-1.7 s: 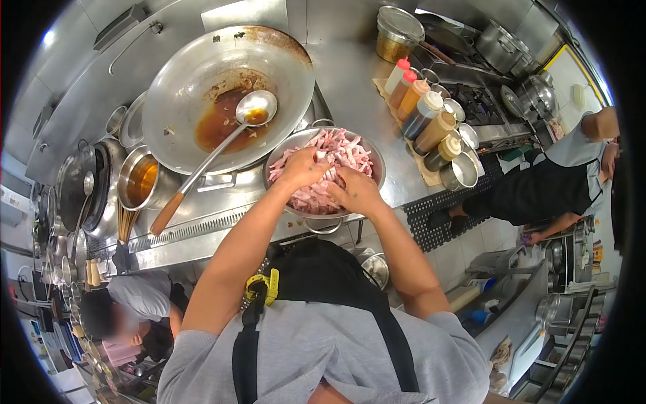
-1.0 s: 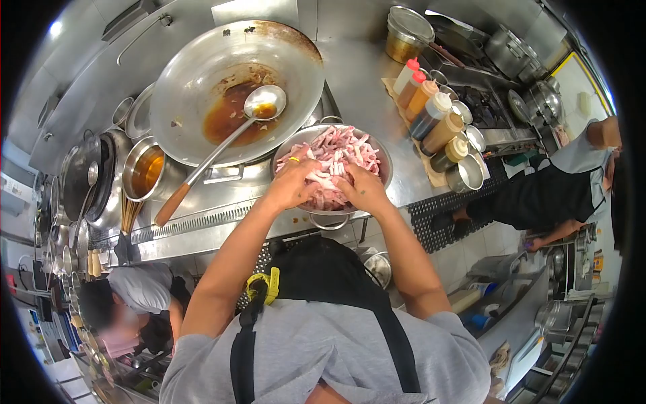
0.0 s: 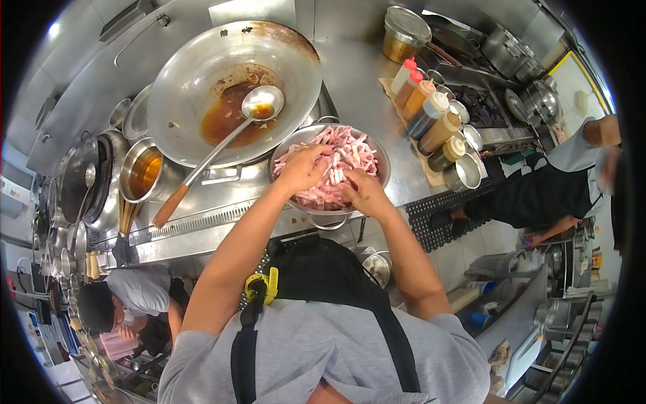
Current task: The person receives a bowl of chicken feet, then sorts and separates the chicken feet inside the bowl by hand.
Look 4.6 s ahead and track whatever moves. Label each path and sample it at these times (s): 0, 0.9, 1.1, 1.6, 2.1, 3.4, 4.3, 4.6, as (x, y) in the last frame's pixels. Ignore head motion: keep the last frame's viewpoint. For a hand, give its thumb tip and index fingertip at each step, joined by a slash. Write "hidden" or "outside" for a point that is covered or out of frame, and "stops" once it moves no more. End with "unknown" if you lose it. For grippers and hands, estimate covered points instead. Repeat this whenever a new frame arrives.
left hand: (328, 161)/(331, 149) (339, 163)/(340, 157) (339, 162)/(342, 156) (340, 164)/(339, 155) (338, 156)/(337, 151) (314, 182)/(312, 142) (306, 185)/(303, 153) (313, 176)/(306, 142)
right hand: (343, 187)/(343, 174) (337, 180)/(348, 178) (337, 182)/(347, 176) (340, 190)/(345, 174) (342, 188)/(344, 171) (325, 183)/(330, 150) (353, 166)/(336, 145) (311, 173)/(318, 141)

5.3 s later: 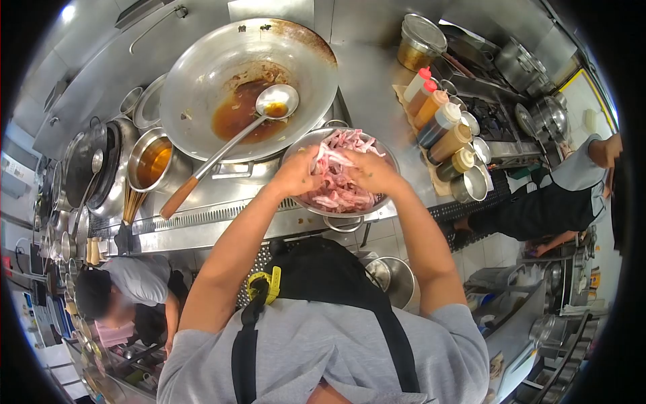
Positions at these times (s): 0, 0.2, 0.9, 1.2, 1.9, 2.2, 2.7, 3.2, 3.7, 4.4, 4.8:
left hand: (322, 179)/(324, 153) (323, 161)/(323, 135) (327, 150)/(329, 129) (327, 154)/(330, 131) (334, 153)/(338, 134) (322, 151)/(319, 133) (338, 160)/(341, 151) (336, 143)/(341, 139) (327, 153)/(323, 136) (343, 162)/(341, 151) (337, 164)/(336, 153)
right hand: (348, 175)/(339, 150) (347, 172)/(348, 141) (343, 178)/(341, 135) (347, 168)/(345, 136) (349, 137)/(345, 136) (358, 140)/(353, 139) (348, 144)/(348, 127) (346, 157)/(347, 142) (349, 157)/(347, 147) (340, 171)/(348, 134) (349, 169)/(354, 142)

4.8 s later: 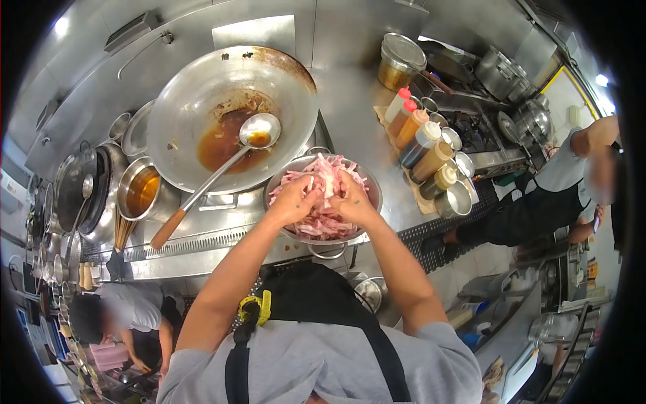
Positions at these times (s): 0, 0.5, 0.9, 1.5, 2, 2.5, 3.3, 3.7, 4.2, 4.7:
left hand: (318, 193)/(317, 183) (313, 190)/(306, 177) (314, 210)/(317, 194) (329, 204)/(327, 199) (325, 201)/(322, 196) (326, 203)/(324, 201) (318, 190)/(318, 191) (317, 180)/(322, 182) (307, 176)/(309, 180) (332, 212)/(325, 169)
right hand: (330, 197)/(335, 170) (328, 198)/(327, 174) (354, 197)/(347, 183) (348, 197)/(342, 190) (342, 207)/(337, 198) (340, 210)/(338, 196) (355, 180)/(352, 176) (323, 195)/(331, 177) (317, 205)/(329, 185) (335, 190)/(344, 183)

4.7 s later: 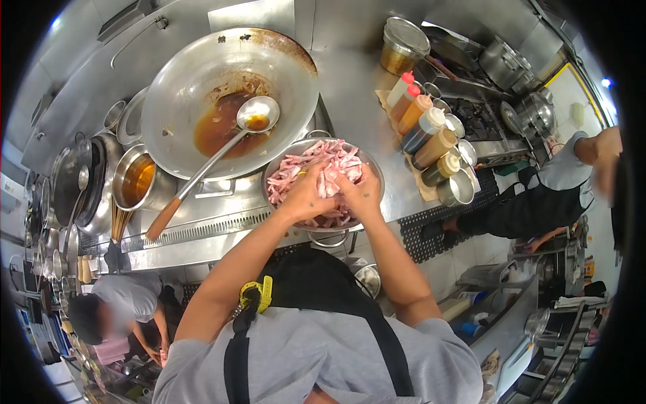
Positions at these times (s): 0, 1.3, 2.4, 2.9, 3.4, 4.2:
left hand: (334, 199)/(326, 154) (334, 207)/(326, 169) (330, 196)/(326, 171) (332, 196)/(326, 169) (325, 187)/(329, 172) (339, 183)/(336, 166)
right hand: (336, 176)/(346, 168) (348, 159)/(338, 173) (345, 160)/(341, 173) (339, 161)/(338, 172) (353, 161)/(349, 169) (349, 157)/(346, 168)

